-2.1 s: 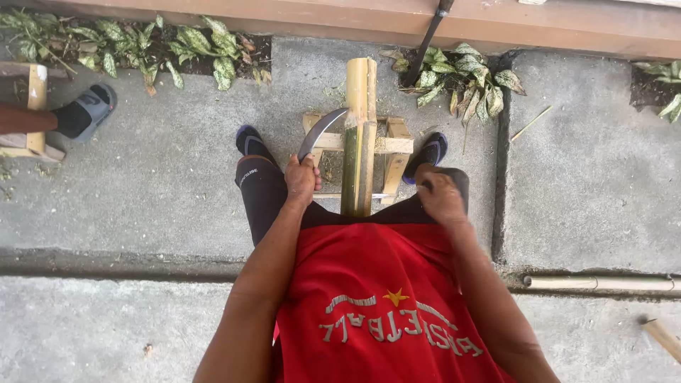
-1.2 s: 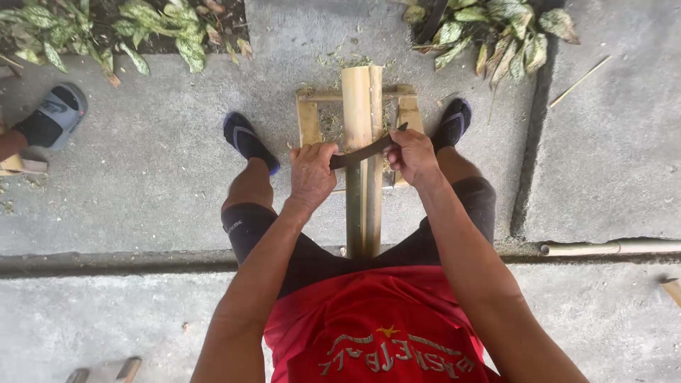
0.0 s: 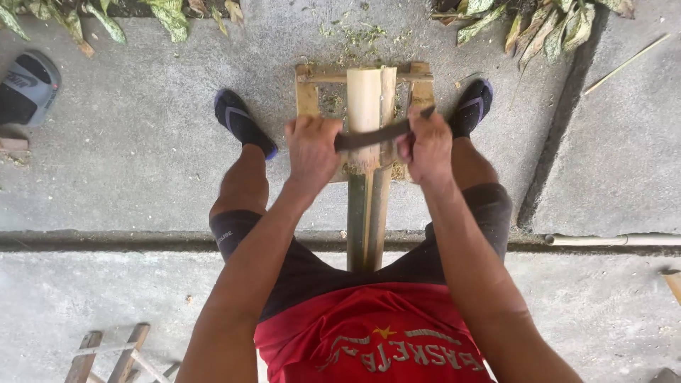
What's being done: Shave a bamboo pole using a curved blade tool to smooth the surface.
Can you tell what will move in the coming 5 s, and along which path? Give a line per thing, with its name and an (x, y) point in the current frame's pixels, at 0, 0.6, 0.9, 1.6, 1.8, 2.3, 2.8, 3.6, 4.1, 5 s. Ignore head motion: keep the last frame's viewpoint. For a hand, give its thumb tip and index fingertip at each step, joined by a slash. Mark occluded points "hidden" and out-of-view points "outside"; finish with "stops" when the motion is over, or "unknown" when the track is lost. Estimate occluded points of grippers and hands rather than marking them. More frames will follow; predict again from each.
curved metal blade (sickle knife): (376, 136) (383, 82) (382, 110) (358, 101) (359, 110) (359, 146) (358, 136) (362, 112) (344, 125) (353, 171)
left hand: (343, 129)/(339, 129) (342, 74)/(341, 81) (338, 106)/(340, 107) (340, 117)/(328, 119) (341, 128)/(328, 127) (342, 160)/(332, 165) (341, 159)/(332, 158) (345, 130)/(332, 133) (318, 152)/(311, 156) (329, 197)/(323, 188)
right hand: (417, 108)/(410, 119) (430, 60)/(417, 67) (422, 79)/(418, 91) (397, 91)/(402, 91) (398, 100)/(401, 99) (397, 137)/(404, 134) (387, 116)/(390, 116) (393, 99)/(397, 80) (389, 104)/(391, 107) (393, 152)/(398, 158)

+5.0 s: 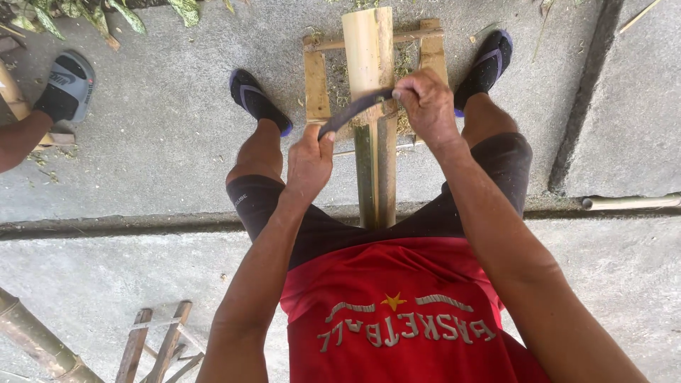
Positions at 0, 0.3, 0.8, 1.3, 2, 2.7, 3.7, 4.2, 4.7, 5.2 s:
curved metal blade (sickle knife): (354, 109) (344, 82) (350, 112) (345, 63) (356, 120) (347, 97) (339, 98) (330, 77) (341, 117) (345, 99)
left hand: (330, 135)/(324, 128) (322, 111)/(312, 109) (326, 138)/(319, 135) (327, 90)/(318, 93) (333, 145)/(325, 142) (325, 122)/(316, 119) (317, 121)/(312, 123) (313, 98)/(309, 104) (321, 134)/(314, 140) (323, 124)/(318, 120)
right hand: (395, 86)/(400, 92) (390, 53)/(393, 60) (391, 89)/(397, 94) (393, 24)/(396, 35) (397, 105)/(402, 104) (394, 73)/(396, 81) (385, 79)/(391, 84) (383, 45)/(380, 55) (388, 100)/(391, 104) (398, 72)/(398, 82)

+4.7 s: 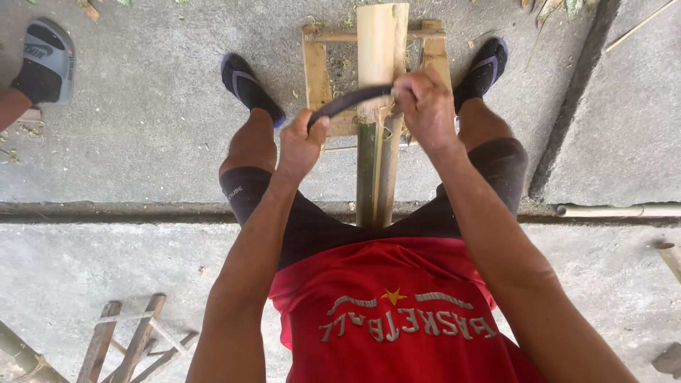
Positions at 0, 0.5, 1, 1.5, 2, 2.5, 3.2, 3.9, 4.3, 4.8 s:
curved metal blade (sickle knife): (347, 100) (353, 81) (362, 85) (371, 48) (383, 84) (368, 52) (382, 90) (379, 75) (379, 99) (355, 50)
left hand: (325, 118)/(316, 124) (329, 106)/(323, 102) (349, 111)/(344, 112) (344, 82)/(339, 82) (360, 100)/(354, 85) (355, 92)/(348, 89) (350, 87)/(344, 85) (362, 104)/(360, 89) (355, 116)/(352, 111) (343, 92)/(338, 98)
right hand: (398, 85)/(401, 90) (407, 57)/(407, 68) (509, 85)/(537, 66) (519, 121)/(541, 117) (515, 113)/(535, 108) (513, 113)/(531, 109) (508, 114)/(526, 110) stops

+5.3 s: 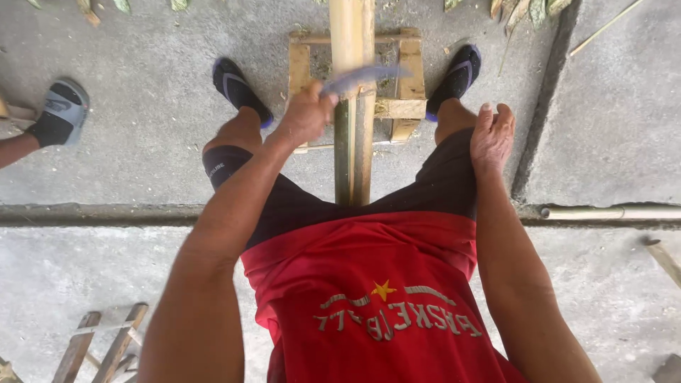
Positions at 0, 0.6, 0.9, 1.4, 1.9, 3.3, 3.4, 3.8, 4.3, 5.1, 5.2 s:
curved metal blade (sickle knife): (358, 76) (350, 72) (357, 109) (365, 115) (377, 52) (373, 17) (374, 16) outside (378, 11) (372, 24) outside
left hand: (324, 78)/(323, 77) (330, 106)/(331, 110) (335, 132)/(334, 136) (350, 127)/(345, 129) (345, 66)/(340, 58) outside/(339, 6) (340, 7)/(341, 7) outside/(344, 2) (340, 7)/(342, 10) (331, 9)/(338, 6) (334, 3)/(338, 11)
right hand: (488, 104)/(501, 106) (490, 104)/(504, 103) (491, 110)/(504, 108) (415, 84)/(410, 92) (406, 25)/(408, 36) outside outside outside outside outside (406, 0)/(403, 10)

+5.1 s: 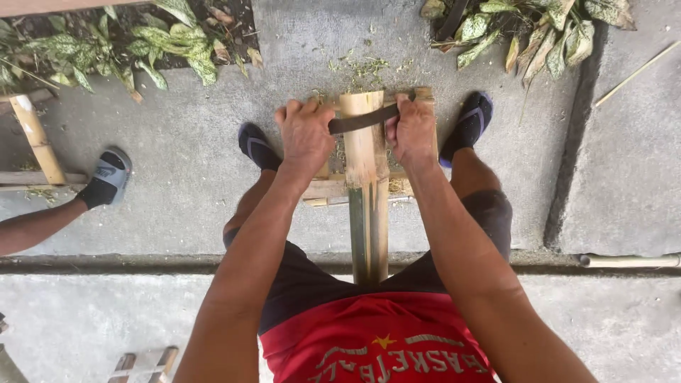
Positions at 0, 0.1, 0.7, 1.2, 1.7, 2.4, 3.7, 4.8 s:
curved metal blade (sickle knife): (365, 120) (366, 93) (369, 103) (372, 95) (370, 113) (372, 85) (373, 88) (286, 84)
left hand: (324, 113)/(331, 109) (328, 105)/(333, 110) (334, 102)/(335, 115) (332, 103)/(334, 114) (334, 113)/(333, 117) (337, 91)/(339, 99) (333, 97)/(334, 111) (281, 109)/(282, 109)
right hand: (405, 91)/(396, 95) (398, 94)/(396, 102) (406, 85)/(402, 98) (407, 88)/(398, 94) (405, 90)/(395, 93) (409, 81)/(396, 83) (410, 95)/(406, 96) (366, 87)/(385, 54)

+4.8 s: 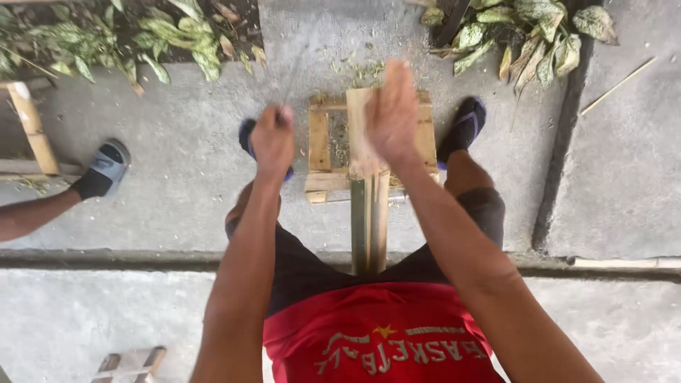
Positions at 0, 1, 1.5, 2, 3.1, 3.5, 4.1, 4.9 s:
curved metal blade (sickle knife): (291, 85) (314, 185) (315, 195) (312, 203) (328, 173) (328, 177) (329, 183) (382, 167)
thick, partly shaved bamboo pole: (369, 181) (365, 186) (366, 184) (373, 186) (377, 160) (370, 164) (377, 174) (373, 162)
left hand: (285, 109)/(286, 109) (319, 232)/(322, 222) (315, 226)/(309, 212) (323, 228)/(327, 230) (333, 211)/(336, 209) (335, 216)/(339, 214) (327, 218)/(327, 213) (339, 167)/(342, 160)
right hand: (367, 88)/(385, 58) (354, 263)/(351, 249) (377, 249)/(379, 232) (384, 249)/(394, 227) (373, 221)/(368, 192) (358, 218)/(376, 192) (359, 228)/(385, 204) (354, 231)/(393, 207)

